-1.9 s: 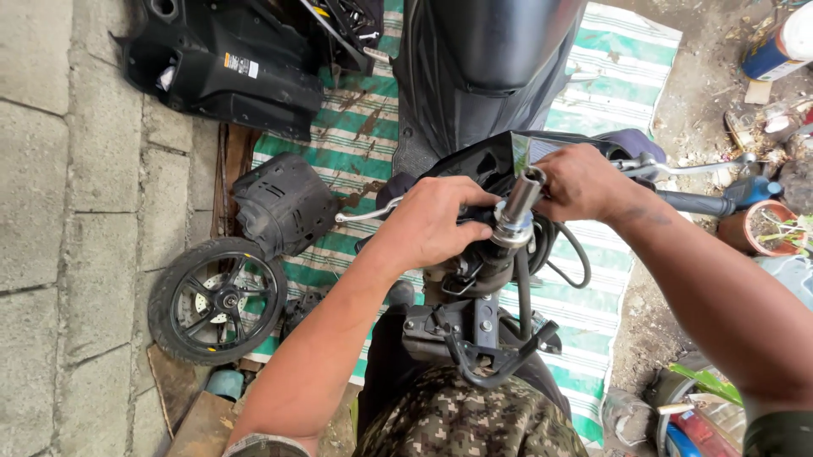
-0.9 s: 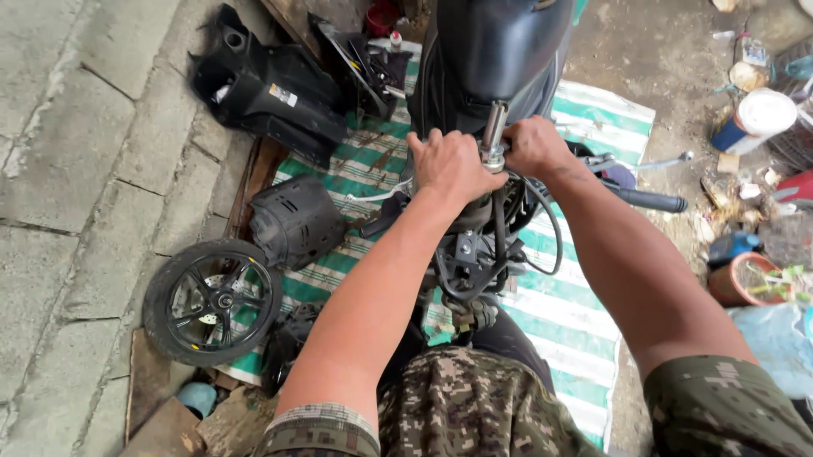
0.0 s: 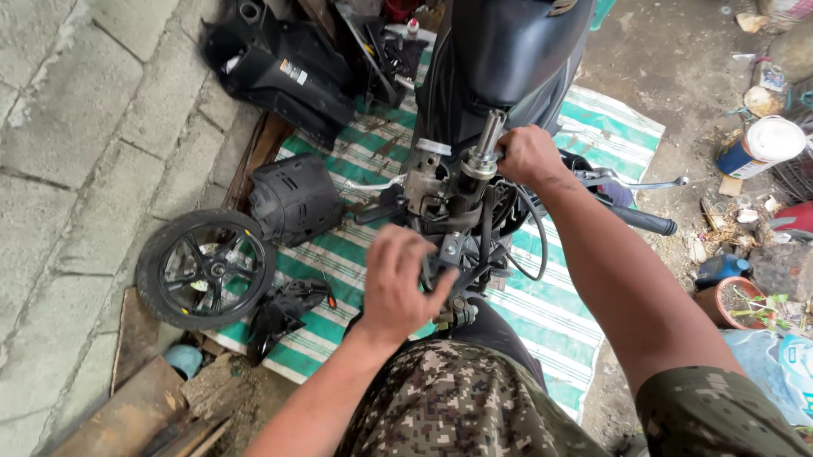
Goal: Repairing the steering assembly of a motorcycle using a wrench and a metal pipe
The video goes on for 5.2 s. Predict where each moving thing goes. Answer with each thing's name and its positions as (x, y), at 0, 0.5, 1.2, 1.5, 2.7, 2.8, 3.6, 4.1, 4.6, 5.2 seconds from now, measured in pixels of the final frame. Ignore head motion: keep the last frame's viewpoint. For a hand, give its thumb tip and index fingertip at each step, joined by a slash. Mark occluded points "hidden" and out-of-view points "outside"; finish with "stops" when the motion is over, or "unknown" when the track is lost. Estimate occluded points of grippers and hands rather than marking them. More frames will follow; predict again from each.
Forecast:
black spanner wrench with dark red handle: (499, 155) hidden hidden hidden (516, 124) (519, 123) (514, 132) (508, 128) (515, 129) (489, 99)
motorcycle front fork with steering stem: (460, 222) (460, 222) (462, 220) (462, 216) (457, 215) (457, 214) (450, 213) (442, 208) (452, 216) (469, 217)
left hand: (462, 270)/(436, 248) (471, 272)/(418, 227) (469, 335)/(450, 306) (478, 303)/(446, 278) (474, 280)/(442, 286) (476, 279)/(443, 284) (465, 278)/(440, 280) (456, 281)/(428, 286) (470, 277)/(454, 293) (497, 280)/(468, 285)
right hand: (496, 159)/(503, 158) (507, 146)/(512, 145) (519, 131)/(521, 135) (509, 142)/(517, 138) (508, 126)/(525, 139) (510, 125)/(528, 138) (502, 130)/(521, 142) (494, 127)/(513, 140) (513, 150)/(531, 137) (471, 93)/(488, 91)

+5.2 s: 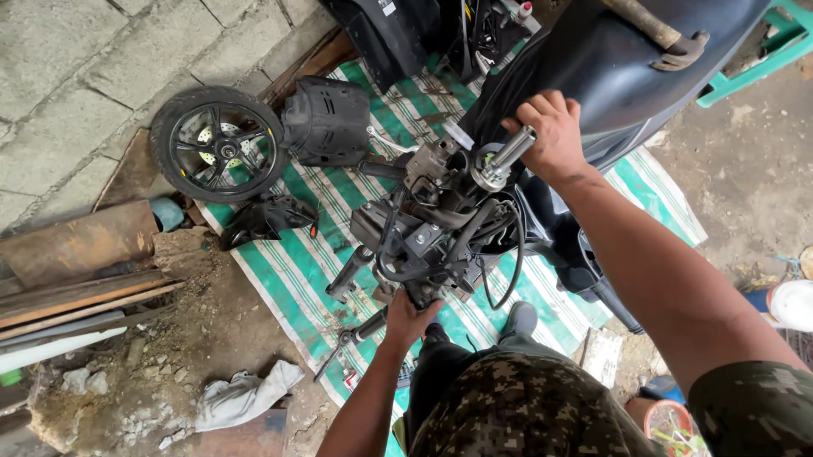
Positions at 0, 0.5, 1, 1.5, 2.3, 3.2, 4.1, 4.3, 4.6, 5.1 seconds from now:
black spanner wrench with dark red handle: (518, 135) (571, 124) (512, 238) (536, 239) (539, 273) (520, 197) (522, 193) (525, 190) (524, 190) (558, 199)
motorcycle front fork with steering stem: (447, 231) (459, 235) (454, 234) (445, 230) (440, 219) (440, 221) (434, 227) (437, 229) (434, 226) (449, 202)
left hand: (440, 299)/(415, 289) (447, 299)/(418, 278) (451, 273)/(424, 260) (371, 290)/(361, 270) (380, 259)/(347, 227) (368, 268)/(349, 234) (377, 261)/(349, 235) (380, 263)/(350, 237) (376, 279)/(351, 234) (543, 205)/(555, 189)
right hand: (504, 120)/(522, 126) (564, 131)/(565, 140) (513, 262)/(519, 241) (535, 265)/(544, 244) (532, 294)/(539, 285) (517, 216)/(520, 200) (525, 208)/(528, 204) (521, 204)/(525, 204) (514, 207)/(529, 207) (564, 207)/(565, 193)

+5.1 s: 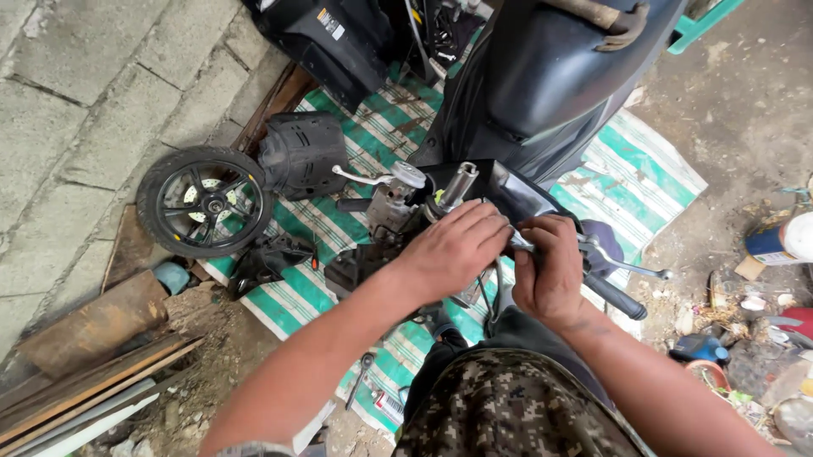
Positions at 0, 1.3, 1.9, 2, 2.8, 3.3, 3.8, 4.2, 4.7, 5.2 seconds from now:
claw hammer with metal pipe handle: (587, 10) (553, 7) (714, 294) (615, 393) (527, 300) (500, 396) (488, 393) (471, 347) (526, 312) (527, 368)
left hand: (505, 246)/(514, 229) (519, 214)/(519, 214) (502, 237)/(509, 232) (501, 233)/(513, 227) (501, 238)/(505, 233) (516, 236)/(514, 233) (515, 232)/(517, 231) (514, 232)/(518, 230) (509, 233)/(519, 225) (517, 225)/(520, 221)
right hand: (522, 249)/(522, 233) (602, 22)/(603, 20) (606, 359)/(613, 353) (543, 387)/(521, 397) (513, 316)/(511, 321) (474, 384)/(476, 345) (481, 376)/(487, 344) (498, 337)/(479, 330) (509, 317)/(484, 331) (514, 355)/(489, 350)

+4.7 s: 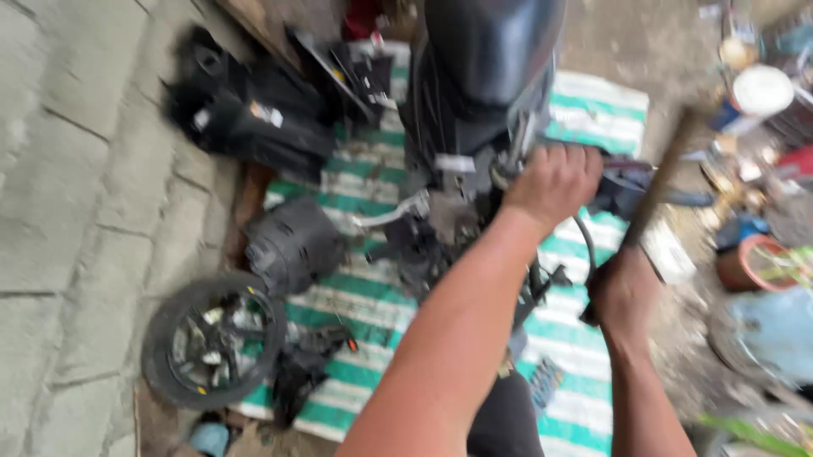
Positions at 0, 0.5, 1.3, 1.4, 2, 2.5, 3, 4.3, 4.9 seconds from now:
black spanner wrench with dark red handle: (594, 166) (591, 144) (584, 148) (582, 148) (573, 142) (570, 147) (569, 154) (582, 164) (582, 174)
claw hammer with metal pipe handle: (639, 222) (691, 266) (687, 276) (599, 216) (681, 245) (615, 259) (639, 206) (630, 342) (586, 394)
left hand: (583, 151)/(584, 143) (583, 143)/(579, 141) (569, 144)/(568, 139) (570, 141)/(569, 137) (568, 142)/(567, 142) (563, 141)/(560, 137) (562, 136)/(555, 135) (593, 168)/(595, 159) (587, 181)/(597, 170)
right hand: (616, 244)/(597, 274) (655, 271)/(619, 285) (619, 242)/(586, 267) (608, 215)/(576, 246) (656, 267)/(597, 275) (624, 245)/(597, 254) (606, 233)/(585, 240) (628, 365)/(635, 389) (563, 411)/(572, 439)

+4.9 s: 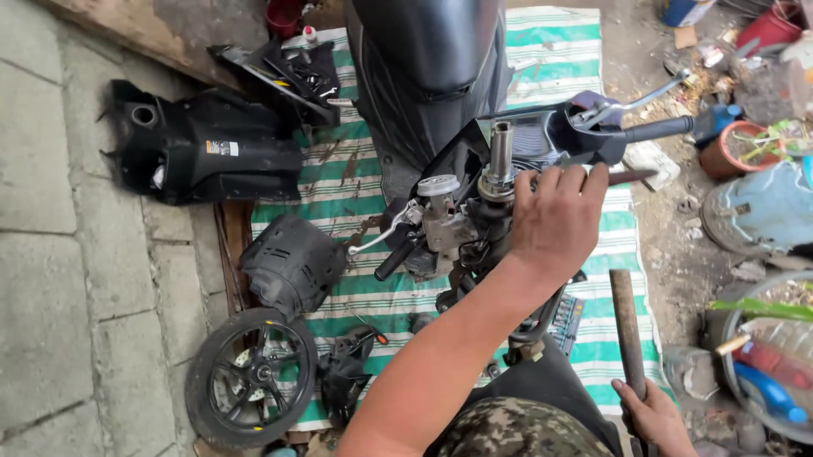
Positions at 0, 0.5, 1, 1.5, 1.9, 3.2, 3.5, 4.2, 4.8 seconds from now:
black spanner wrench with dark red handle: (587, 180) (699, 273) (367, 335) hidden hidden (580, 260) (560, 233) (584, 210) (586, 194)
claw hammer with metal pipe handle: (630, 355) (654, 392) (621, 308) (574, 265) (574, 262) (665, 331) (657, 341) (643, 334) (637, 323)
left hand: (595, 187)/(601, 173) (683, 274)/(693, 264) (385, 311)/(386, 331) (451, 309)/(428, 302) (453, 341)/(455, 338) (597, 290)/(586, 274) (592, 264)/(565, 248) (631, 228)/(595, 209) (638, 201)/(598, 190)
right hand: (613, 378)/(629, 401) (626, 402)/(641, 428) (575, 342)/(588, 342) (523, 316)/(533, 311) (531, 307)/(530, 296) (614, 353)/(622, 375) (611, 363)/(620, 384) (605, 358)/(616, 379) (625, 352)/(619, 362)

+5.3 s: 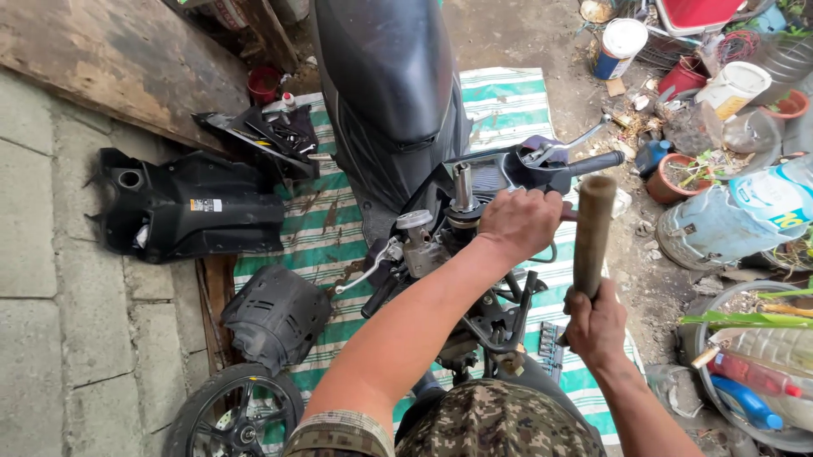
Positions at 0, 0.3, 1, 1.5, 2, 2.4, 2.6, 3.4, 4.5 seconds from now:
black spanner wrench with dark red handle: (544, 215) (545, 212) (549, 212) (549, 198) (545, 197) (540, 198) (538, 198) (530, 194) (517, 180)
claw hammer with metal pipe handle: (587, 260) (589, 252) (662, 348) (600, 206) (639, 214) (639, 220) (583, 236) (588, 249) (673, 213)
left hand: (559, 207)/(546, 212) (562, 203)/(551, 210) (568, 201)/(553, 205) (556, 196)/(555, 197) (551, 184)/(549, 191) (550, 174)/(548, 186) (548, 175)/(545, 183) (543, 163)/(542, 173) (529, 162)/(529, 172)
right hand: (577, 288)/(584, 295) (580, 285)/(582, 295) (616, 324)/(598, 302) (582, 270)/(586, 273) (580, 250)/(588, 270) (598, 254)/(584, 271) (597, 243)/(580, 250) (595, 228)/(588, 247) (588, 234)/(597, 238)

